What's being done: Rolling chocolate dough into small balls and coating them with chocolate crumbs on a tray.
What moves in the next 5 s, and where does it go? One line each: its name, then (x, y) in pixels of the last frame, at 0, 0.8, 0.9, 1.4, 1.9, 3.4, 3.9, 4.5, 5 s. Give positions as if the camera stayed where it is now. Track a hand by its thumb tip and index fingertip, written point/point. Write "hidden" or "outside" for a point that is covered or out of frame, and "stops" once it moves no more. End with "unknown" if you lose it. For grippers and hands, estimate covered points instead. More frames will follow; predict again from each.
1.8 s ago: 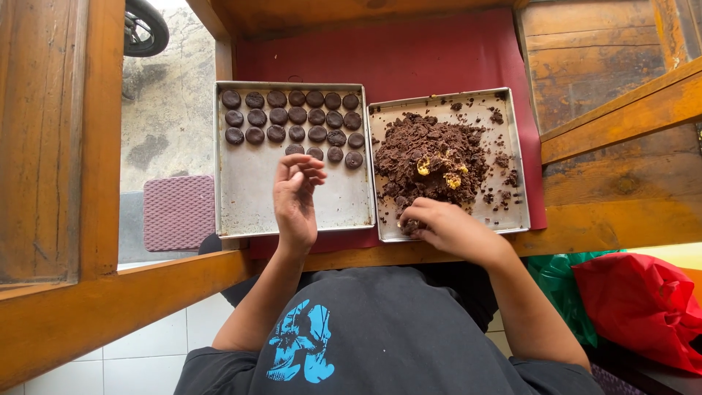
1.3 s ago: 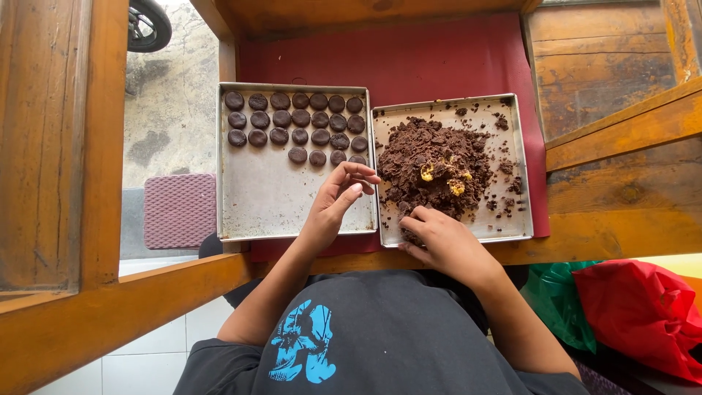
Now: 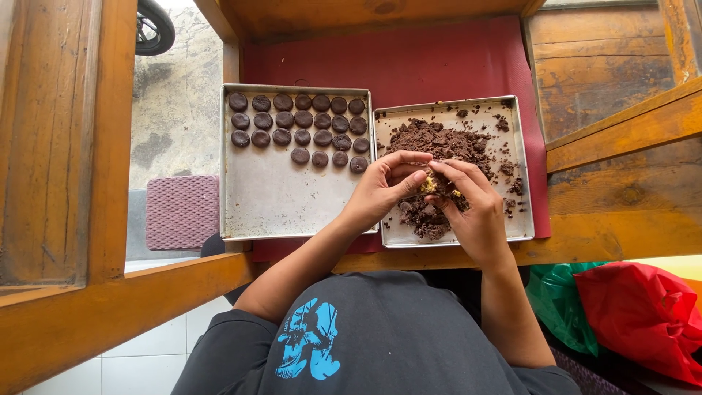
chocolate dough ball: (435, 173) (452, 170) (452, 164) (441, 163) (456, 157) (444, 171) (416, 164) (400, 159) (404, 170)
yellow and brown dough lump: (429, 184) (426, 175) (423, 168) (426, 163) (427, 176) (408, 235) stops
left hand: (427, 174)/(431, 156) (422, 173)/(429, 160) (417, 168)/(426, 154) (423, 167)/(425, 147) (429, 197)/(431, 184) (416, 145)/(434, 130) (423, 112)/(452, 112) (386, 106)/(425, 103) (388, 114)/(442, 104)
right hand: (426, 192)/(434, 160) (444, 175)/(442, 163) (453, 171)/(448, 155) (430, 171)/(444, 147) (464, 162)/(455, 145) (455, 169)/(453, 156) (426, 167)/(417, 148) (455, 163)/(448, 146) (413, 169)/(404, 157)

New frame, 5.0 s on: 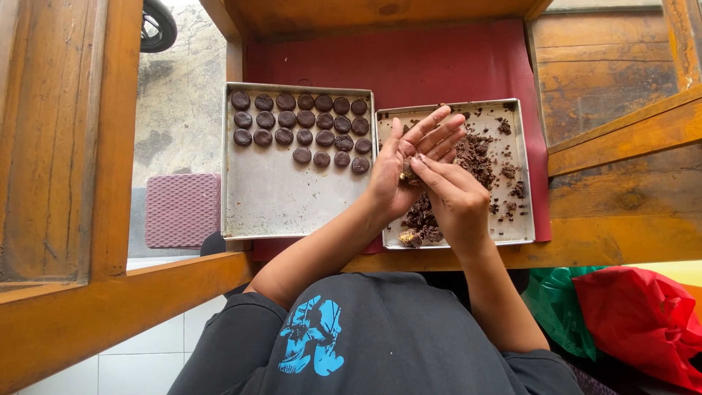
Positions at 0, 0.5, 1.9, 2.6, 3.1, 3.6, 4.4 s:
chocolate dough ball: (409, 173) (419, 178) (430, 157) (435, 145) (420, 174) (422, 173) hidden
left hand: (393, 117)/(448, 109) (409, 123)/(452, 109) (425, 96)/(473, 76) (404, 98)/(459, 84) (402, 104)/(452, 77) (415, 106)/(461, 84) (435, 133)/(469, 121)
right hand: (418, 173)/(409, 161) (415, 178)/(417, 151) (439, 161)/(436, 137) (438, 153)/(439, 141) (422, 177)/(420, 167) (425, 172)/(426, 165) (416, 155)/(425, 100)

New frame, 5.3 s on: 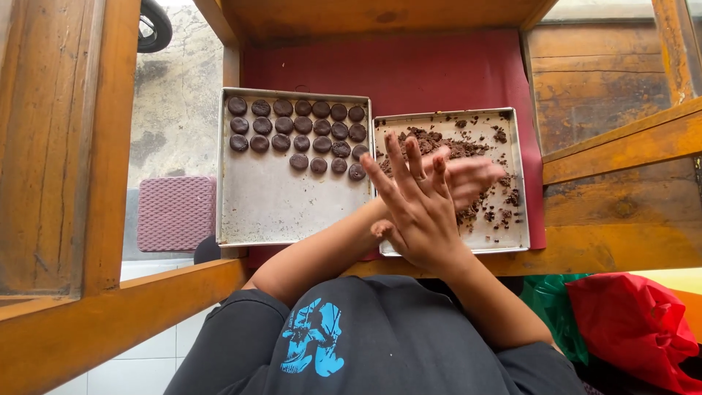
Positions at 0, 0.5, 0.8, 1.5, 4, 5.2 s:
chocolate dough ball: hidden hidden hidden hidden (411, 188) (462, 158)
left hand: (428, 132)/(458, 146) (426, 140)/(456, 152) (431, 139)/(461, 151) (431, 146)/(469, 154) (417, 128)/(455, 138) (399, 127)/(446, 114)
right hand: (374, 218)/(375, 147) (393, 209)/(399, 133) (369, 232)/(368, 154) (372, 221)/(367, 150) (423, 163)/(414, 114) (460, 167)/(467, 143)

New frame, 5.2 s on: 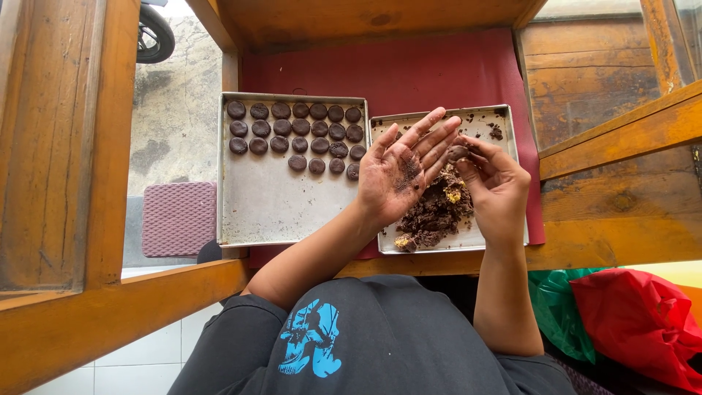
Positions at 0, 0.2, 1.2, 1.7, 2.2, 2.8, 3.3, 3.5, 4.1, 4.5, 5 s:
chocolate dough ball: (457, 153) (461, 153) (422, 194) (410, 190) (399, 186) (408, 173) (421, 161) (418, 165) (415, 154) (416, 150) (401, 167)
left hand: (394, 124)/(441, 110) (394, 124)/(439, 107) (410, 144)/(441, 113) (459, 139)/(392, 113) (406, 131)/(459, 127) (410, 116)/(467, 101) (436, 114)/(486, 98) (435, 110)/(482, 90) (436, 103)/(468, 87) (424, 97)/(464, 88) (409, 102)/(455, 85)
right hand: (456, 162)/(463, 138) (465, 163)/(466, 143) (429, 173)/(445, 113) (387, 165)/(390, 108) (395, 192)/(390, 171) (416, 178)/(404, 161) (438, 167)/(410, 147) (438, 169)/(418, 151) (436, 145)/(422, 140) (440, 157)/(421, 137) (431, 180)/(397, 137)

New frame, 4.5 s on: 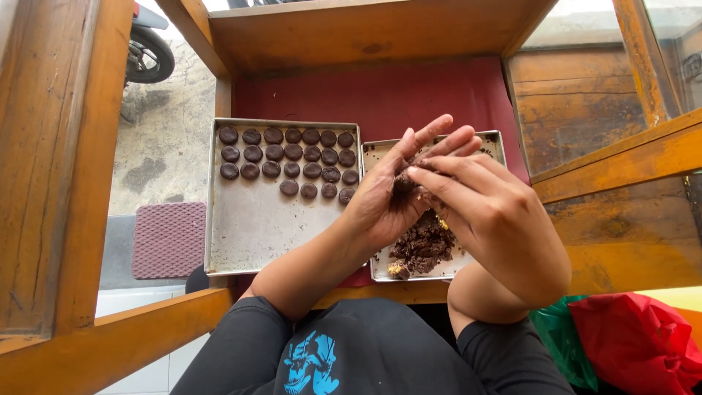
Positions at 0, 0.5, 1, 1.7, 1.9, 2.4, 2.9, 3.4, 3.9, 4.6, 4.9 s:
chocolate dough ball: (405, 184) (390, 202) (398, 182) (402, 189) (404, 191) (420, 194) (405, 209) (394, 207) (397, 205) hidden hidden
left hand: (412, 131)/(452, 123) (397, 136)/(443, 120) (390, 137)/(446, 115) (390, 143)/(445, 124) (391, 144)/(451, 127) (399, 149)/(453, 134) (400, 150)/(459, 127) (392, 151)/(451, 125) (397, 153)/(454, 126) (375, 137)/(444, 116) (399, 148)/(464, 131)
right hand: (428, 193)/(409, 173) (419, 215)/(384, 173) (434, 186)/(404, 170) (423, 187)/(389, 173) (423, 187)/(400, 164) (431, 183)/(410, 174) (415, 211)/(395, 190) (408, 207)/(386, 202) (403, 207)/(388, 213) (407, 248)/(364, 206) (421, 235)/(359, 196)

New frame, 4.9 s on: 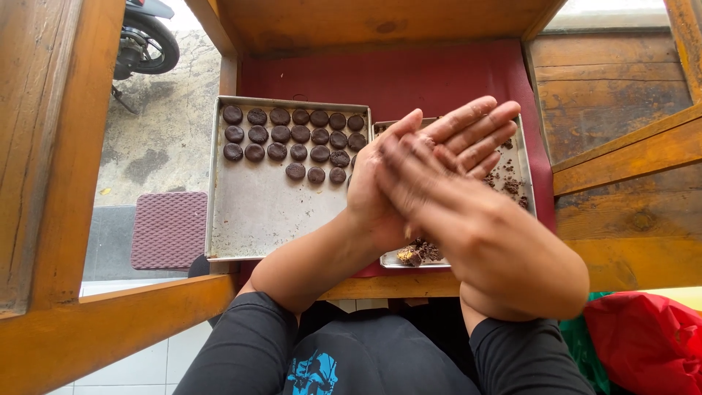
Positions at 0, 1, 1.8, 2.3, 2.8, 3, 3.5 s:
chocolate dough ball: hidden hidden (410, 172) (391, 186) (391, 183) (391, 182) hidden
left hand: (422, 115)/(495, 98) (404, 102)/(476, 86) (393, 99)/(464, 79) (385, 94)/(459, 73) (390, 96)/(468, 77) (384, 89)/(459, 66) (386, 87)/(460, 69)
right hand: (445, 213)/(378, 167) (435, 247)/(379, 202) (440, 208)/(405, 152) (445, 247)/(393, 197) (423, 222)/(387, 165) (447, 234)/(404, 176) (447, 217)/(390, 160)

